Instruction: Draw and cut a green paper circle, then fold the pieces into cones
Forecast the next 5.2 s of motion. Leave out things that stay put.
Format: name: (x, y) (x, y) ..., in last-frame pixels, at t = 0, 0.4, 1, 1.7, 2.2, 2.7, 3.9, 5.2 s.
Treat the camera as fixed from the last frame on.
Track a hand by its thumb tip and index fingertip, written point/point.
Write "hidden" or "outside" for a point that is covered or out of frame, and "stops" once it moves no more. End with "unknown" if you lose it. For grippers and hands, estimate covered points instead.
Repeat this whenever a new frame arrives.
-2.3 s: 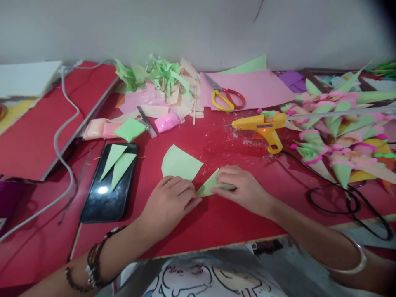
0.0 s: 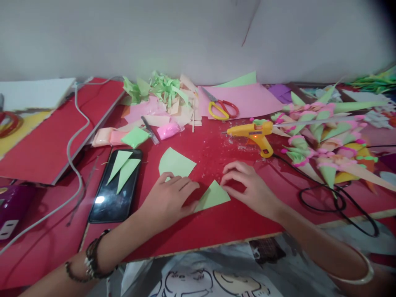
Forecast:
light green paper sector: (213, 196) (218, 212) (218, 179) (208, 176) (210, 173) (211, 172) (208, 171) (207, 171)
yellow hot glue gun: (254, 134) (254, 134) (254, 134) (254, 134) (254, 134) (254, 131) (230, 173) (232, 174)
left hand: (195, 199)/(197, 189) (216, 213)/(211, 186) (210, 189)/(208, 167) (193, 185)/(184, 196) (200, 213)/(210, 183) (205, 212)/(211, 179) (204, 210)/(207, 174) (204, 209)/(207, 173)
right hand: (223, 185)/(221, 184) (222, 204)/(219, 195) (238, 181)/(233, 185) (230, 174)/(223, 179) (239, 163)/(232, 165) (256, 146)/(261, 139) (239, 180)/(239, 175) (244, 178)/(242, 175)

